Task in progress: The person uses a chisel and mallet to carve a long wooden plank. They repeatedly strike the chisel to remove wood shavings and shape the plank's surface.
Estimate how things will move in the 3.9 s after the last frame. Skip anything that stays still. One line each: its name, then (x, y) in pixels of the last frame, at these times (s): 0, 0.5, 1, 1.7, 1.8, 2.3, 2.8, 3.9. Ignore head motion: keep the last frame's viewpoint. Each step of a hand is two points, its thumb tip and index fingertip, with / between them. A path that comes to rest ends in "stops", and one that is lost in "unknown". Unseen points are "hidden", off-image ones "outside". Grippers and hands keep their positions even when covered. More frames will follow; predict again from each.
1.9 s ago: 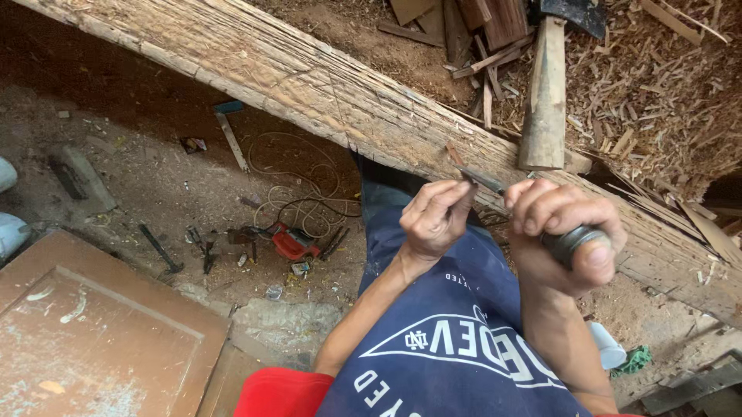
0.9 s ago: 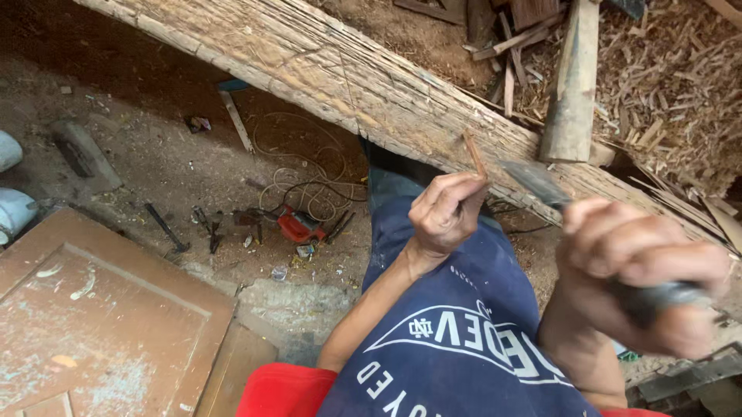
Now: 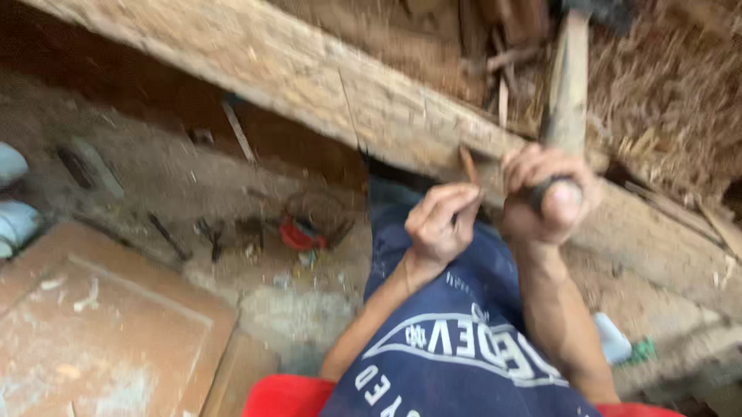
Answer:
metal chisel with dark handle: (522, 180) (525, 220) (519, 178) (517, 180) (516, 186) (507, 174) (530, 238) (515, 188)
right hand: (557, 193)/(534, 180) (581, 278)/(546, 254) (567, 199)/(537, 183) (564, 226)/(533, 204) (564, 220)/(533, 205) (548, 201)/(523, 189) (583, 304)/(538, 270) (557, 230)/(526, 209)

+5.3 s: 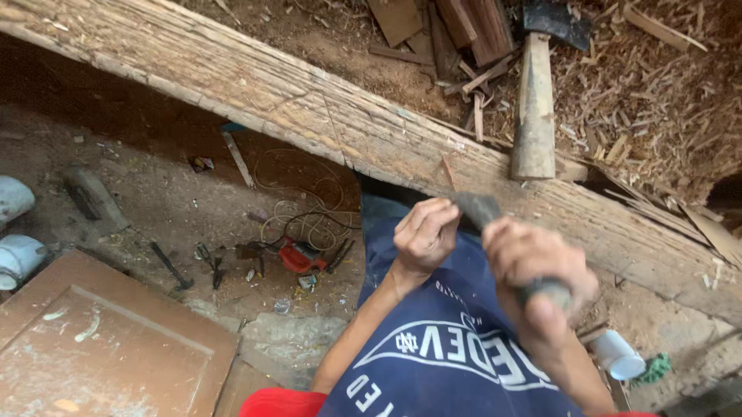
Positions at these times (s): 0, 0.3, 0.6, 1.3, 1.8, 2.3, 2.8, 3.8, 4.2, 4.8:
metal chisel with dark handle: (501, 237) (500, 235) (499, 229) (501, 211) (481, 205) (487, 201) (488, 207) (476, 203) (506, 245) (478, 205)
small reddish wooden peg: (450, 175) (452, 174) (449, 174) (454, 188) (455, 189) (451, 189) (458, 193) (450, 184) (448, 178) (452, 184)
right hand: (542, 292)/(511, 266) (537, 300)/(511, 264) (541, 272)/(518, 258) (544, 242)/(521, 220) (516, 255)/(494, 234) (527, 226)/(504, 208) (522, 234)/(502, 223) (503, 226)/(485, 207) (542, 322)/(518, 290) (494, 245)/(478, 227)

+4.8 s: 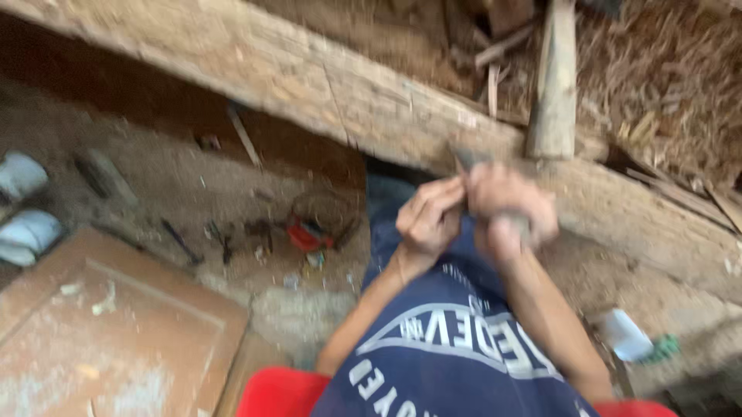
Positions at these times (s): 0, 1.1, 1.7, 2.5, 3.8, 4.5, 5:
metal chisel with dark handle: (483, 185) (496, 202) (509, 174) (485, 203) (508, 199) (510, 183) (521, 182)
small reddish wooden peg: hidden hidden hidden hidden hidden (406, 116) (440, 152)
left hand: (453, 192)/(458, 189) (462, 189)/(461, 188) (466, 191)/(463, 187) (469, 204)/(467, 201) (519, 63)/(508, 33) (420, 110)/(406, 80) (450, 172)/(435, 171)
right hand: (500, 228)/(484, 209) (523, 253)/(498, 231) (530, 205)/(512, 187) (500, 236)/(485, 211) (510, 224)/(497, 209) (526, 203)/(507, 189) (568, 196)/(542, 181)

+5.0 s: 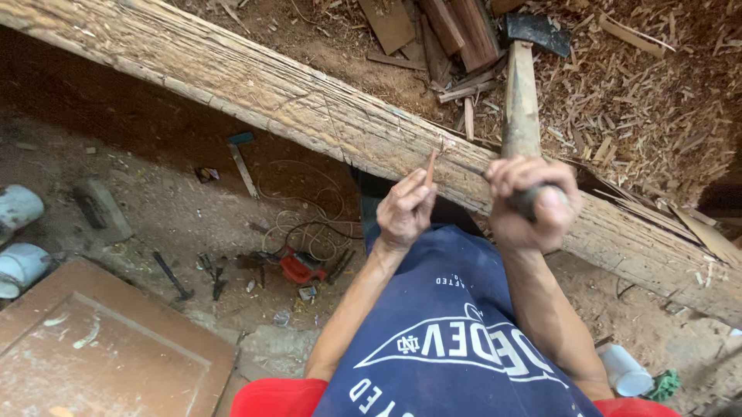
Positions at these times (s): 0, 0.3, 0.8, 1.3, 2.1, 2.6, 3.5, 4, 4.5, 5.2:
metal chisel with dark handle: (504, 185) (485, 183) (487, 181) (495, 174) (490, 179) (496, 179) (481, 162) (470, 160) (460, 162) (464, 154)
small reddish wooden peg: (431, 168) (432, 162) (433, 153) (431, 153) (432, 153) (434, 159) (435, 164) (438, 166) (440, 166) (442, 154)
left hand: (441, 187)/(427, 184) (447, 183)/(437, 176) (445, 181)/(437, 175) (439, 173)/(436, 170) (438, 178)/(437, 175) (445, 178)/(440, 176) (442, 175)/(439, 174) (444, 180)/(440, 178) (443, 177)/(438, 176) (444, 175)/(440, 171)
right hand: (545, 195)/(522, 184) (527, 201)/(507, 187) (542, 205)/(517, 192) (578, 209)/(543, 192) (537, 220)/(508, 201) (579, 218)/(543, 199) (535, 169)/(507, 165) (510, 177)/(490, 171) (489, 188)/(476, 180) (492, 185)/(473, 169)

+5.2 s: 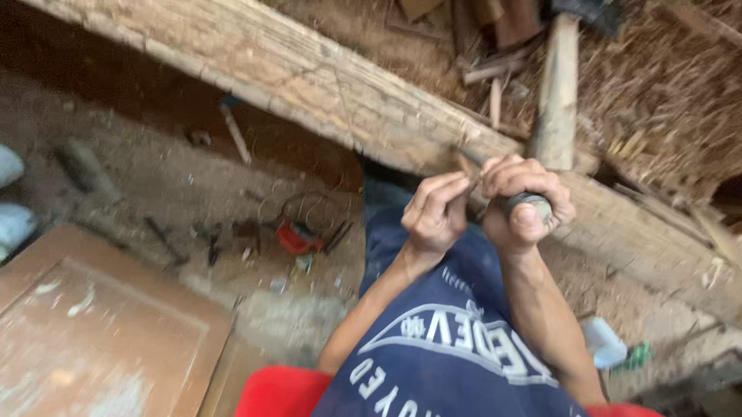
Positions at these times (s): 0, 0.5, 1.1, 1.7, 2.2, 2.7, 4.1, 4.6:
metal chisel with dark handle: (496, 180) (498, 184) (497, 211) (508, 226) (500, 193) (518, 202) (490, 183) (506, 193)
small reddish wooden peg: (466, 167) (459, 177) (462, 173) (462, 170) (468, 182) (466, 180) (467, 169) (466, 174)
left hand: (466, 189)/(463, 187) (471, 195)/(464, 193) (469, 203)/(468, 198) (463, 201)/(463, 200) (468, 202)/(471, 201) (478, 204)/(470, 199) (463, 202)/(466, 201) (463, 197)/(465, 196)
right hand: (527, 221)/(503, 194) (527, 196)/(512, 178) (509, 223)/(503, 225) (539, 302)/(512, 268) (528, 224)/(511, 212) (562, 243)/(537, 225) (512, 239)/(494, 224) (527, 242)/(506, 221)

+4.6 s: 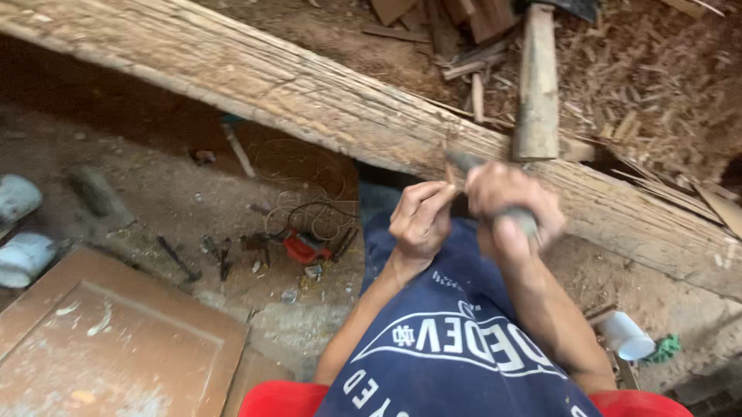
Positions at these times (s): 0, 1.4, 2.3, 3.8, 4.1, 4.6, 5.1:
metal chisel with dark handle: (482, 185) (473, 190) (499, 215) (521, 187) (493, 202) (512, 215) (486, 208)
left hand: (448, 193)/(449, 192) (457, 201)/(455, 202) (445, 89)/(440, 83) (438, 185)/(426, 183) (458, 195)/(444, 191) (447, 187)/(432, 186) (442, 187)/(434, 185)
right hand: (504, 233)/(486, 214) (488, 218)/(473, 198) (524, 232)/(506, 208) (568, 201)/(542, 185) (550, 232)/(518, 215) (570, 268)/(534, 237) (558, 259)/(523, 236)

